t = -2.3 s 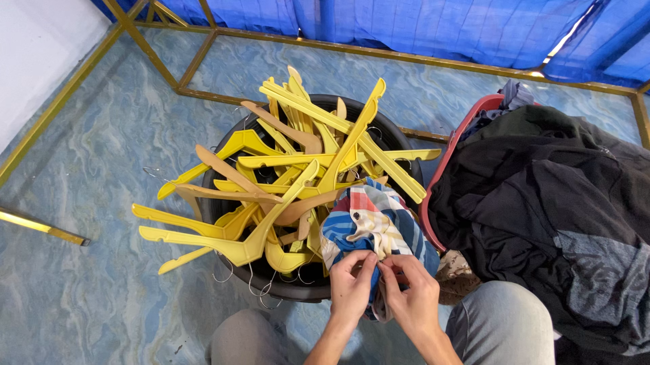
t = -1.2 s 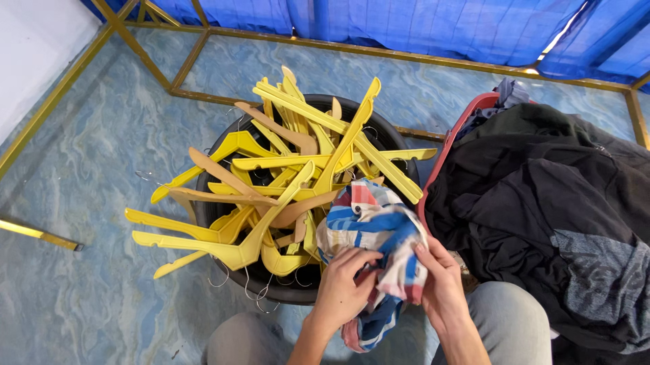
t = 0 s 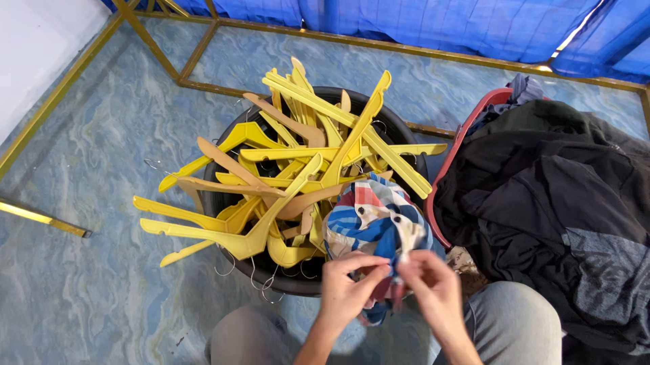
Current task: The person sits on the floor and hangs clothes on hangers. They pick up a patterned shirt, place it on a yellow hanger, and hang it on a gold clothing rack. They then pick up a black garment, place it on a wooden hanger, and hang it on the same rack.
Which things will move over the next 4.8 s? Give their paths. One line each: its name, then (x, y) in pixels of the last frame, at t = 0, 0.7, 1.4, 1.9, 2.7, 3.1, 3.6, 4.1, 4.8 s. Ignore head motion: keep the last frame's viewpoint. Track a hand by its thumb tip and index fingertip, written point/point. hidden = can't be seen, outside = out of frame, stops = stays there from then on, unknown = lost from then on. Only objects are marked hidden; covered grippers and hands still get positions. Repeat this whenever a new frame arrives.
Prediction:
plaid patterned shirt: (378, 235) (375, 237) (375, 234) (374, 236) (375, 237) (375, 232) (368, 238) (379, 291) (378, 288)
left hand: (386, 271)/(385, 261) (380, 263)/(378, 257) (379, 261)/(378, 254) (378, 262)/(377, 256) (384, 267)/(383, 258) (376, 260)/(381, 261) (404, 304)/(404, 302) (370, 256)/(361, 237) (361, 240)/(356, 220)
right hand: (402, 269)/(402, 265) (401, 263)/(399, 257) (391, 274)/(393, 260) (392, 269)/(392, 261) (390, 270)/(396, 256) (389, 272)/(390, 267) (415, 245)/(422, 242) (397, 328)/(398, 313) (412, 268)/(415, 261)

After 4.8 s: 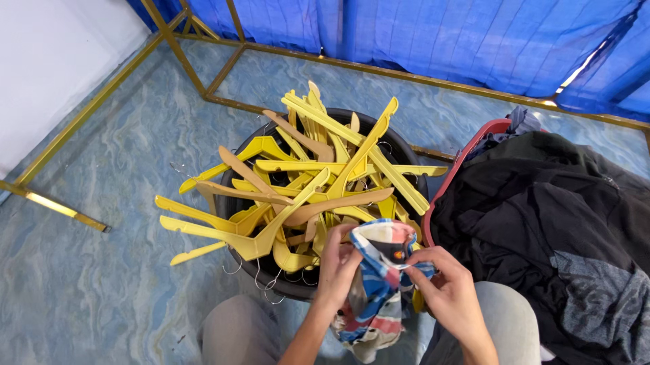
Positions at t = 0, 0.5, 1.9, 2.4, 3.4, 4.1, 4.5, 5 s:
plaid patterned shirt: (378, 289) (382, 294) (383, 293) (388, 300) (397, 294) (390, 301) (390, 292) (362, 285)
left hand: (364, 243)/(360, 226) (366, 241)/(370, 245) (355, 250)/(353, 239) (361, 248)/(370, 256) (361, 261)/(372, 253) (392, 268)/(392, 250) (367, 268)/(370, 260) (337, 246)/(335, 239)
right hand: (410, 272)/(413, 265) (415, 260)/(415, 252) (419, 281)/(424, 258) (440, 251)/(422, 253) (443, 252)/(422, 253) (433, 259)/(419, 256) (441, 247)/(432, 252) (364, 227)/(354, 197)

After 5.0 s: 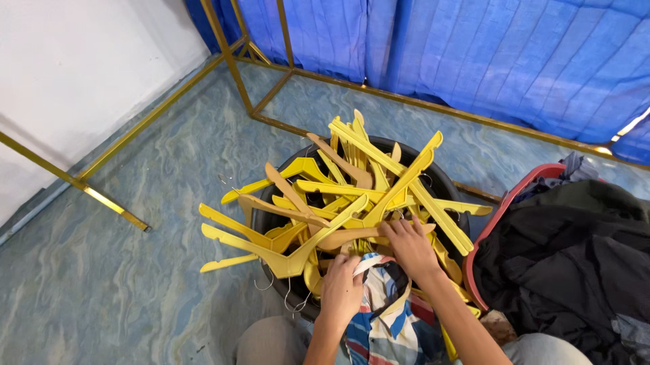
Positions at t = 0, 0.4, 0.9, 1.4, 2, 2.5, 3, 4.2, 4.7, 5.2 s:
plaid patterned shirt: (384, 314) (381, 313) (388, 325) (389, 328) (390, 329) (365, 322) (366, 317) (401, 312) (410, 315) (417, 318)
pale yellow hanger: (286, 266) (286, 266) (286, 266) (286, 266) (286, 266) (278, 266) (298, 258) (582, 190) (424, 208) (456, 189)
left hand: (362, 270)/(360, 263) (352, 269)/(349, 252) (366, 294)/(367, 288) (366, 296)/(368, 288) (367, 297)/(367, 285) (335, 263)/(344, 261) (328, 267)/(337, 261) (417, 277)/(413, 244) (386, 245)/(363, 225) (439, 286)/(432, 269)
right hand: (389, 255)/(382, 223) (398, 241)/(389, 224) (402, 243)/(389, 222) (396, 229)/(381, 209) (381, 259)/(375, 227) (323, 246)/(314, 237) (341, 241)/(325, 228) (519, 238)/(512, 235) (427, 257)/(435, 261) (434, 236)/(441, 232)

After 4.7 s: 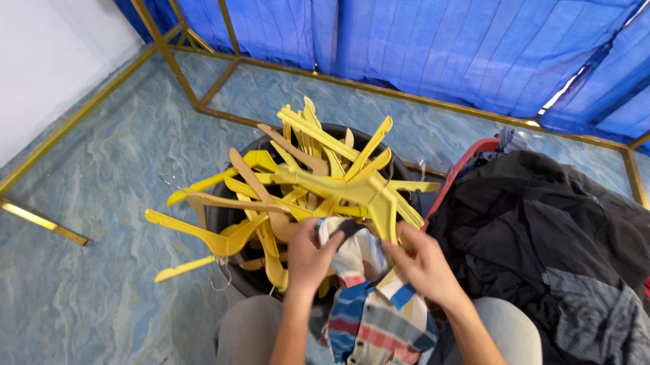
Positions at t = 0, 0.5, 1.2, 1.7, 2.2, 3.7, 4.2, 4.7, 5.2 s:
plaid patterned shirt: (374, 304) (379, 307) (393, 314) (395, 318) (396, 316) (416, 316) (390, 300) (381, 292) (388, 306)
pale yellow hanger: (376, 198) (399, 176) (421, 172) (414, 207) (416, 209) (345, 257) (315, 237) (313, 236) (331, 238)
left hand: (347, 237)/(324, 218) (397, 274)/(391, 257) (414, 288)/(405, 246) (387, 274)/(397, 252) (387, 287)/(387, 267) (407, 303)/(397, 289) (372, 250)/(366, 235) (361, 244)/(318, 221) (363, 253)/(360, 242)
right hand: (388, 245)/(396, 248) (392, 224)/(399, 220) (412, 217)/(413, 213) (409, 236)/(403, 218) (412, 227)/(421, 191) (408, 255)/(411, 249) (410, 255)/(401, 261) (407, 256)/(415, 272) (370, 292)/(373, 257)

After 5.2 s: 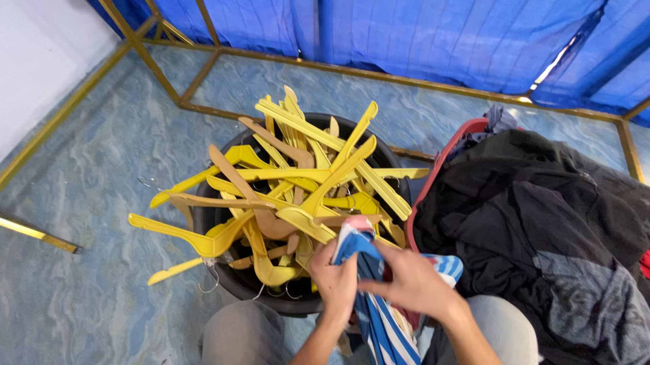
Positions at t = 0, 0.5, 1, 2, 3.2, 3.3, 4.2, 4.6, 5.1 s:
plaid patterned shirt: (384, 299) (389, 292) (392, 298) (372, 289) (381, 276) (376, 274) (382, 273) (371, 272) (414, 269)
pale yellow hanger: (323, 233) (383, 219) (357, 238) (353, 227) (356, 209) hidden hidden hidden hidden
left hand: (356, 247)/(351, 236) (369, 268)/(367, 252) (335, 238)/(320, 228) (295, 206)/(302, 208) (309, 219)/(296, 196) (302, 213)/(297, 198) (357, 261)/(363, 239) (345, 265)/(349, 248) (350, 270)/(344, 252)
right hand: (364, 287)/(366, 250) (401, 268)/(394, 249) (399, 291)/(391, 258) (400, 277)/(391, 258) (376, 247)/(379, 221) (370, 252)/(369, 222) (376, 256)/(394, 255) (390, 275)/(391, 248) (555, 207)/(548, 206)

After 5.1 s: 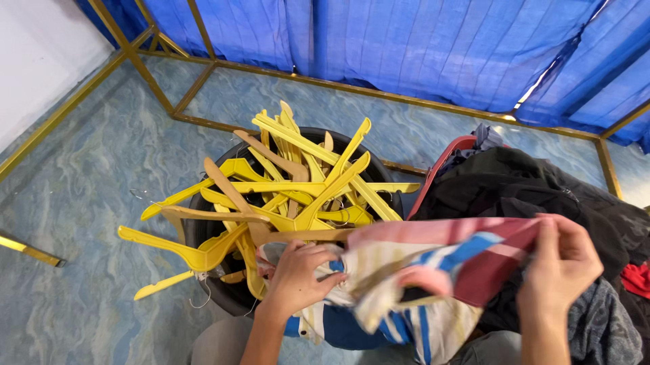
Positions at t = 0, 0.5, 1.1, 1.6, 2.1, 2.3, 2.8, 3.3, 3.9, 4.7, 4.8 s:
plaid patterned shirt: (406, 279) (385, 296) (386, 300) (405, 295) (406, 308) (407, 300) (409, 296) (414, 294) (408, 291) (390, 300) (388, 301)
pale yellow hanger: hidden hidden (398, 263) (439, 250) (430, 249) (449, 234) (454, 234) (463, 234) (467, 235) (384, 233) (387, 237)
left hand: (344, 279)/(339, 261) (350, 279)/(339, 265) (333, 262)/(324, 251) (334, 260)/(333, 257) (365, 285)/(361, 258) (340, 252)/(345, 243) (349, 241)/(343, 253) (344, 247)/(330, 243) (322, 237)/(311, 217) (363, 258)/(340, 244) (366, 263)/(343, 250)
right hand: (540, 223)/(533, 221) (443, 264)/(443, 254) (462, 285)/(460, 265) (444, 262)/(445, 248) (442, 259)/(446, 250) (462, 245)/(468, 236) (464, 245)/(474, 228) (470, 245)/(474, 236) (476, 246)/(477, 236) (443, 295)/(454, 289) (441, 289)/(443, 258)

